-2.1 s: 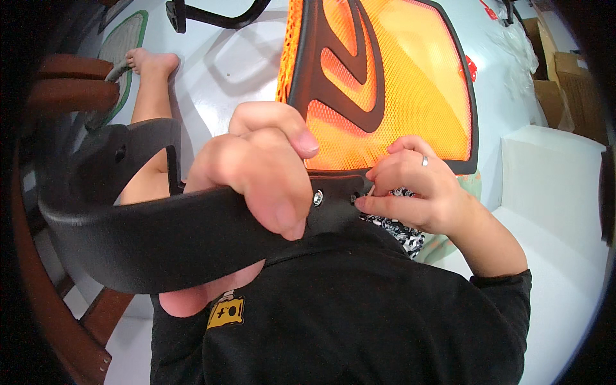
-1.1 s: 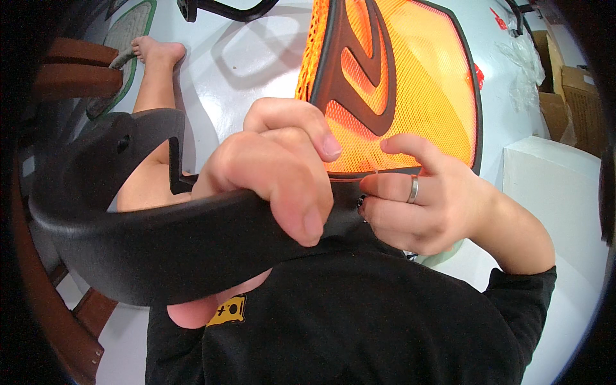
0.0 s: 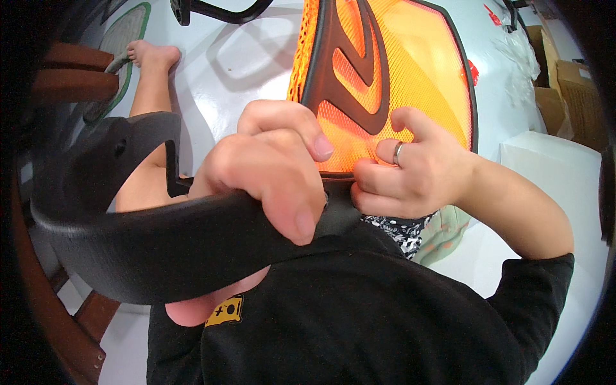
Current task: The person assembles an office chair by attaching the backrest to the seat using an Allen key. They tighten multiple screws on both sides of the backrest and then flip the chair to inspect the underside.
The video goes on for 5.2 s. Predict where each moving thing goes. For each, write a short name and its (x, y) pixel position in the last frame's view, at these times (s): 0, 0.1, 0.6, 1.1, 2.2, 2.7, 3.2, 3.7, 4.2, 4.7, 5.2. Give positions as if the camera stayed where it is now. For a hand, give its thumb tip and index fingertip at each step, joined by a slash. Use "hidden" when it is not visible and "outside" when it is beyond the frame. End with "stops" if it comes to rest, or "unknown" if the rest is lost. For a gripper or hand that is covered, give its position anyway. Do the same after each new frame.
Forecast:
orange mesh chair backrest with black armrests: (388, 82) (389, 89) (374, 112) (343, 199) (448, 84) (417, 65) (420, 76) (409, 77) (414, 84) (413, 76) (419, 91)
silver Allen key: hidden hidden (357, 209) (371, 192) (367, 213) (371, 210) (375, 206) (361, 210) (363, 204) (364, 202) (369, 210)
left hand: (218, 381)/(279, 238) (218, 380)/(276, 242) (188, 340)/(247, 236) (148, 327)/(257, 209) (165, 359)/(284, 241) (163, 330)/(264, 263) (220, 348)/(248, 250) (206, 347)/(250, 250) (160, 345)/(277, 245) (170, 343)/(262, 245) (223, 350)/(275, 239)
right hand: (375, 188)/(373, 188) (369, 187)/(373, 186) (346, 210)/(370, 203) (354, 206)/(382, 181) (387, 217)/(370, 201) (375, 226)/(372, 222) (385, 210)/(368, 187) (380, 213)/(374, 215) (382, 204)/(377, 208) (378, 208)/(390, 183) (355, 221)/(386, 205)

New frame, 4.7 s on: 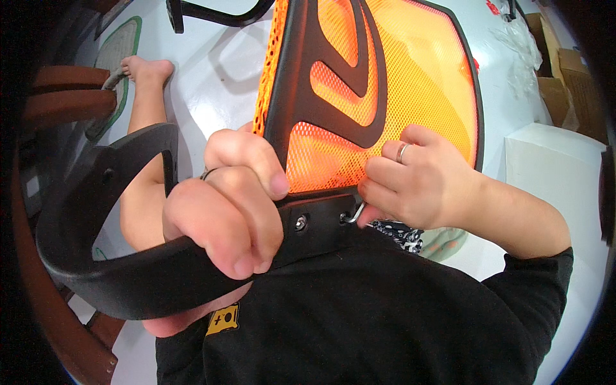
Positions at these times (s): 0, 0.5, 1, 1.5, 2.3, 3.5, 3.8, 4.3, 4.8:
orange mesh chair backrest with black armrests: (385, 89) (393, 105) (397, 93) (384, 33) (300, 28) outside outside (359, 20) (386, 57)
silver Allen key: (357, 213) (363, 219) (355, 214) hidden hidden hidden (355, 208) (338, 205) (323, 202)
left hand: (162, 355)/(235, 274) (207, 362)/(250, 266) (162, 368)/(234, 258) (119, 326)/(226, 271) (126, 351)/(208, 294) (91, 299)/(213, 252) (69, 212)/(198, 181) (82, 210)/(98, 158) (115, 248)/(130, 186)
right hand: (372, 218)/(383, 193) (349, 230)/(381, 214) (389, 217)/(375, 204) (367, 231)/(359, 222) (363, 227)/(360, 223) (368, 211)/(359, 232) (365, 197)/(352, 211) (344, 197)/(324, 197) (353, 208)/(336, 210)

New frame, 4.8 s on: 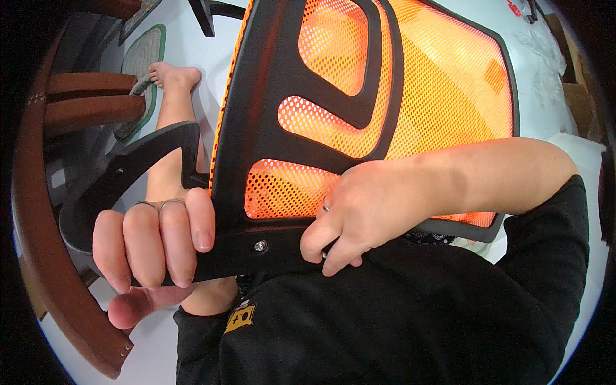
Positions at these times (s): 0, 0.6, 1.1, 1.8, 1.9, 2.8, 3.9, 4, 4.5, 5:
orange mesh chair backrest with black armrests: (395, 101) (404, 126) (383, 175) (430, 266) (440, 269) (364, 72) (249, 3) outside outside outside
silver Allen key: (324, 255) (321, 267) (319, 276) (333, 269) (333, 269) (530, 193) (528, 189) hidden hidden hidden
left hand: (120, 333)/(120, 284) (145, 358)/(125, 316) (147, 345)/(122, 306) (155, 333)/(163, 275) (159, 332)/(165, 272) (71, 223)/(73, 212) (134, 122)/(141, 113) (136, 120)/(142, 111) (134, 119)/(139, 106) (135, 117)/(142, 104)
right hand: (354, 267)/(336, 267) (339, 286)/(325, 290) (334, 289)/(319, 291) (346, 294)/(368, 264) (335, 287)/(357, 266) (537, 189)/(530, 183) (525, 184)/(523, 179) (502, 197)/(498, 196) (456, 207)/(461, 203) (457, 205)/(460, 203)

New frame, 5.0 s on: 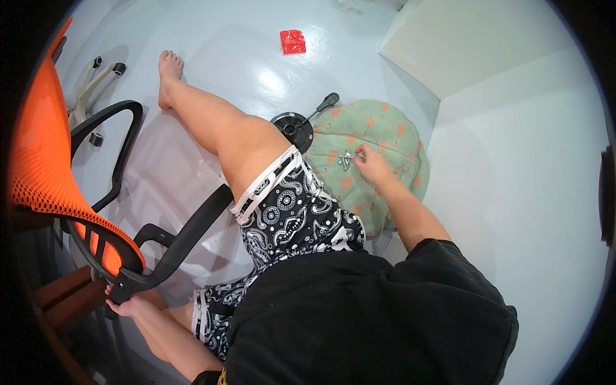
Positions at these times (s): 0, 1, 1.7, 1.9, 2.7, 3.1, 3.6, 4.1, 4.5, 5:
orange mesh chair backrest with black armrests: (53, 173) (52, 161) (54, 153) (57, 148) (78, 167) (82, 180) (72, 220) (85, 241) (88, 216) (111, 197)
handful of silver screws: (346, 159) (347, 161) (348, 161) (376, 154) (322, 92) hidden hidden hidden (376, 94) (378, 86)
left hand: (107, 299)/(104, 289) (108, 299)/(105, 287) (108, 298)/(105, 285) (109, 297)/(106, 282) (88, 299)/(88, 284) (75, 314)/(72, 296) (81, 345)/(77, 329) (102, 355)/(96, 341) (91, 327)/(103, 332) (105, 338)/(96, 340)
right hand: (356, 159)/(359, 154) (345, 156)/(351, 159) (346, 155)/(347, 154) (382, 139)/(376, 140) (323, 81)/(318, 89) (328, 102)/(332, 112) (324, 91)/(331, 97) (347, 75)/(352, 83) (372, 88)/(376, 96) (377, 82)/(383, 91)

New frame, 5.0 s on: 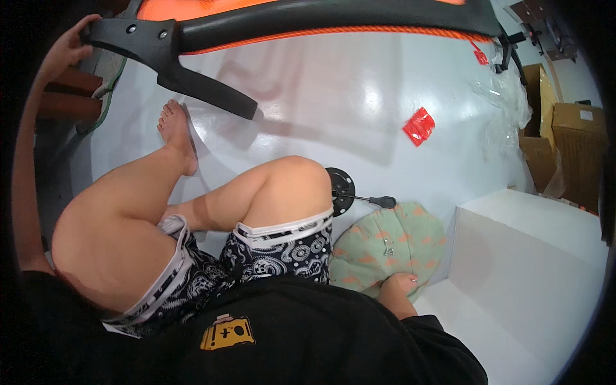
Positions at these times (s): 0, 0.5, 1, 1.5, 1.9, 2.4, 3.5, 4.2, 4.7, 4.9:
orange mesh chair backrest with black armrests: (279, 10) (297, 21) outside outside outside outside hidden hidden hidden hidden
handful of silver screws: (413, 279) (407, 275) (401, 270) (398, 267) (402, 275) (398, 274) outside hidden hidden hidden
left hand: (97, 40)/(96, 23) (103, 69)/(109, 37) (68, 144)/(77, 103) (136, 185)/(130, 160) (133, 149)/(122, 129) (160, 175)/(159, 157) unknown
right hand: (416, 278)/(409, 281) (402, 277)/(394, 277) (401, 264)/(397, 267) (397, 262)/(392, 267) (398, 270)/(394, 275) (396, 268)/(392, 272) outside unknown

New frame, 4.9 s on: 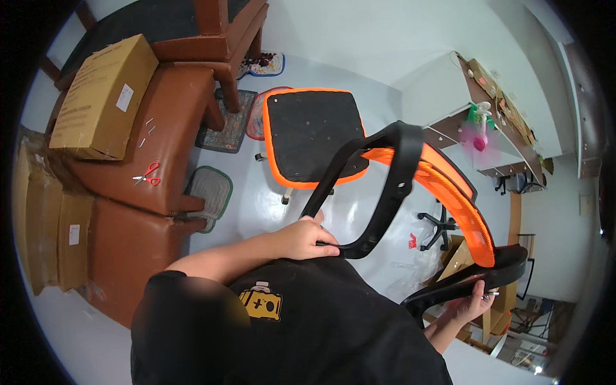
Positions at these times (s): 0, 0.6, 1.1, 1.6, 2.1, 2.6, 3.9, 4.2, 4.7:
orange mesh chair backrest with black armrests: (435, 183) (427, 78) (437, 107) (447, 224) (405, 282) (423, 270) (380, 52) (343, 82) (338, 85)
black and orange chair seat: (314, 135) (314, 135) (314, 135) (316, 137) (311, 146) (307, 154) (314, 146) stops
left hand: (330, 254)/(333, 246) (357, 139)/(351, 132) (337, 87)/(336, 89) (261, 114)/(287, 103) (261, 175)/(258, 146) (319, 203)/(309, 205) (321, 89)/(324, 80) (300, 101)/(302, 96) (298, 90)/(293, 94)
right hand: (476, 285)/(485, 276) (489, 136)/(483, 133) (494, 147)/(485, 145) (512, 246)/(499, 254) (460, 310)/(449, 317) (452, 307)/(441, 311) (432, 86)/(426, 96) (383, 99)/(379, 113) (368, 89)/(368, 102)

